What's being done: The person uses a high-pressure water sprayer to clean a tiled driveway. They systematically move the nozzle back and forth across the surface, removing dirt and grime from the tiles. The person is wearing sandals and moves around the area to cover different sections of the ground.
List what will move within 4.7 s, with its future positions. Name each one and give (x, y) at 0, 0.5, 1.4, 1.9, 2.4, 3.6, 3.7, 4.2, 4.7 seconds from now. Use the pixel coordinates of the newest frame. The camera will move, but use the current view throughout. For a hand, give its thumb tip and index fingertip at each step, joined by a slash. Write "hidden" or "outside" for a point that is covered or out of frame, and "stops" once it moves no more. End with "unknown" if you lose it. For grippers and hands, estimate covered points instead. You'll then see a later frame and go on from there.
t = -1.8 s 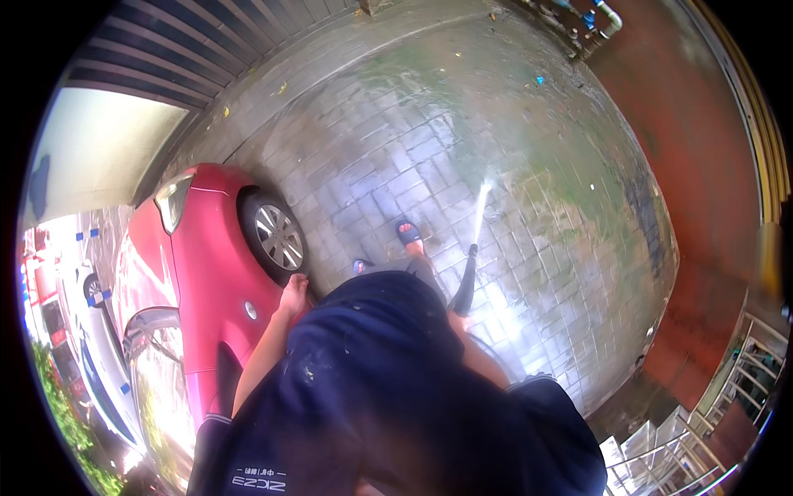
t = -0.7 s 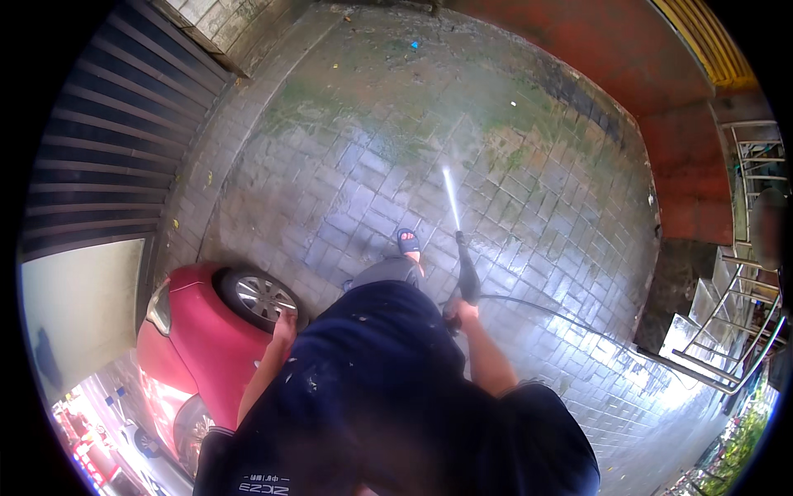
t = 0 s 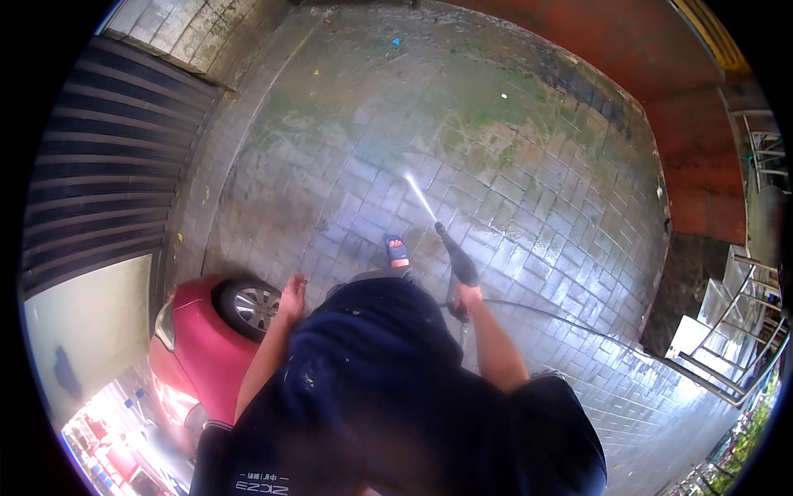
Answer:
black pressure washer spray gun: (461, 264) (478, 273) (483, 308) (510, 312) (525, 288) (546, 261) (553, 256) (561, 259) (555, 252)
left hand: (303, 285)/(302, 279) (297, 282)/(295, 279) (298, 270)/(297, 264) (308, 265)/(307, 261) (313, 261)/(313, 254) (370, 210)/(368, 206) (383, 212)/(380, 208) (399, 196)/(395, 192) (405, 202)/(400, 199)
right hand: (455, 287)/(457, 291) (459, 291)/(461, 296) (466, 325)/(466, 331) (488, 322)/(488, 328) (507, 299)/(507, 304) (532, 279)/(534, 284) (537, 275)/(539, 279) (547, 274)/(547, 278) (544, 271)/(544, 274)

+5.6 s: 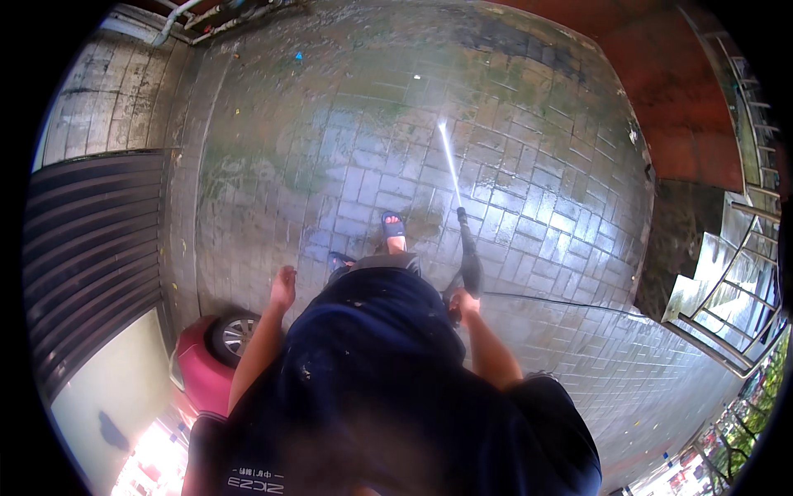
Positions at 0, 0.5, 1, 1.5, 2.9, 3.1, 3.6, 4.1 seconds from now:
black pressure washer spray gun: (471, 264) (470, 269) (472, 276) (468, 279) (430, 302) (430, 293) (441, 264) (446, 274)
left hand: (293, 274)/(292, 269) (298, 275)/(297, 270) (300, 279)/(299, 275) (296, 277)/(296, 273) (274, 341)/(274, 335) (277, 338)/(276, 333) (288, 329)/(280, 319) (300, 315)/(293, 304)
right hand: (456, 291)/(456, 294) (459, 297)/(460, 301) (462, 305)/(467, 310) (459, 309)/(462, 313) (424, 327)/(424, 333) (425, 319)/(426, 324) (432, 290)/(435, 294) (440, 299)/(443, 302)

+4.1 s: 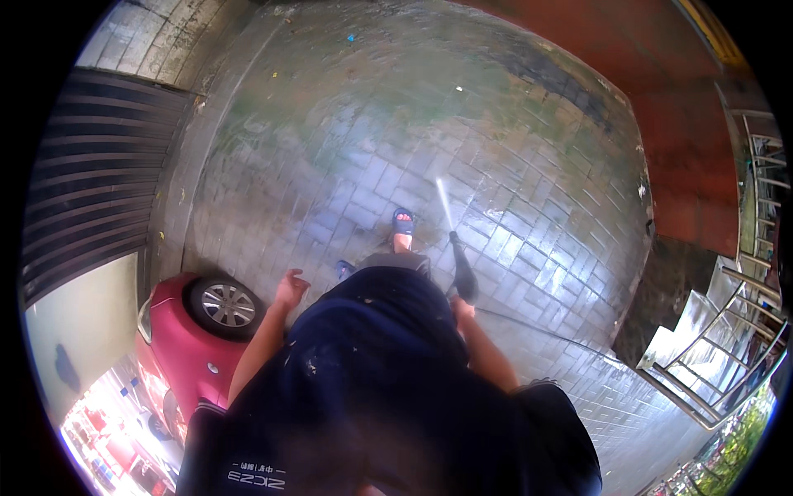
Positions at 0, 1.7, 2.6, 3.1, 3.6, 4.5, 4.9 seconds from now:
black pressure washer spray gun: (463, 275) (449, 268) (453, 256) (439, 254) (437, 247) (429, 243) (426, 246)
left hand: (305, 286)/(301, 273) (290, 293)/(288, 283) (289, 295)/(290, 285) (287, 294)/(287, 284) stops
right hand: (453, 298)/(455, 302) (444, 294)/(447, 299) (444, 284)/(446, 286) (437, 282)/(438, 288) (435, 274)/(437, 279) (425, 270)/(429, 272) (424, 273)/(428, 278)

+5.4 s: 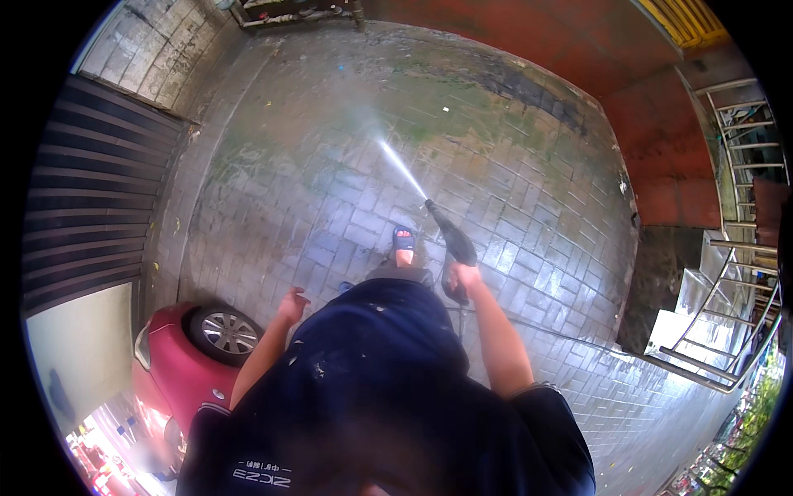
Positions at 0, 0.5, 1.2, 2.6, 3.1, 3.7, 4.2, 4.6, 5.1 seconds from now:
black pressure washer spray gun: (457, 243) (467, 240) (479, 226) (472, 209) (468, 202) (457, 200) (462, 198) (467, 200) (459, 197)
left hand: (303, 300)/(304, 294) (300, 296)/(300, 289) (318, 271)/(317, 262) (325, 260)/(324, 254) (322, 265)/(324, 261) (320, 268)/(320, 260) (323, 268)/(324, 256) stops
right hand: (451, 268)/(454, 272) (456, 263)/(458, 266) (469, 249)/(471, 253) (472, 232)/(475, 236) (465, 227)/(468, 229) stops

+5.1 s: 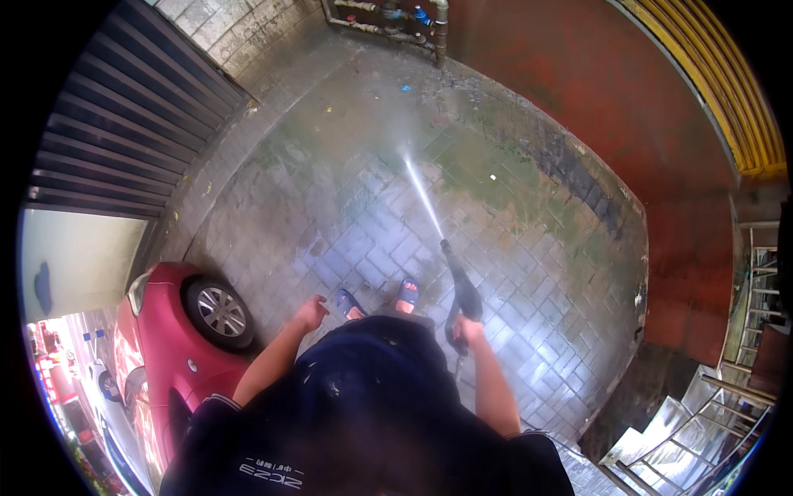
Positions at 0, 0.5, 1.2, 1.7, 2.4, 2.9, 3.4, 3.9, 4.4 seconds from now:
black pressure washer spray gun: (465, 293) (457, 295) (454, 299) (470, 304) (468, 298) (470, 294) (469, 301) (474, 312) (472, 306)

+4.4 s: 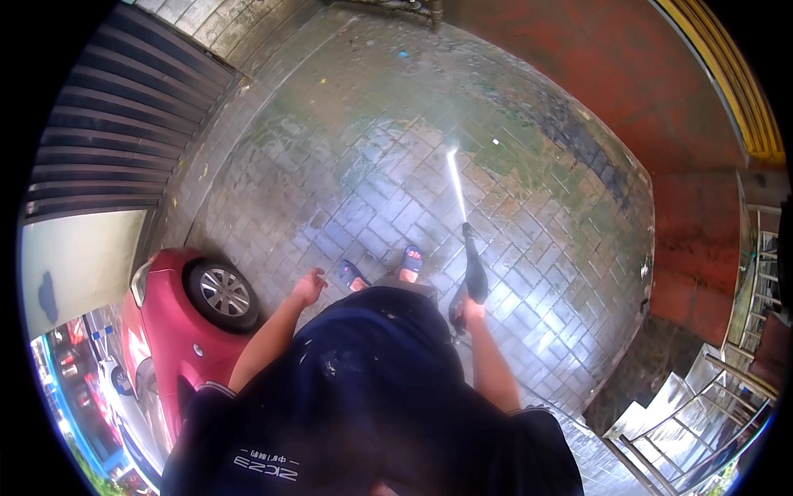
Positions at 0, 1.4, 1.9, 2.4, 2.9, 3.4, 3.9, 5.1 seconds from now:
black pressure washer spray gun: (476, 274) (444, 256) (406, 250) (352, 226) (327, 187) (308, 151) (298, 168) (379, 270)
left hand: (320, 283)/(321, 273) (314, 290)/(313, 281) (279, 298)/(281, 290) (258, 312)/(259, 305) (252, 307)/(252, 300) (236, 269)/(235, 263) (241, 296)/(240, 293) (264, 334)/(264, 331)
right hand: (462, 296)/(462, 300) (441, 284)/(441, 291) (408, 280)/(409, 284) (358, 256)/(361, 260) (334, 216)/(336, 217) (316, 175)/(320, 175) (304, 191)/(307, 195) (381, 297)/(384, 301)

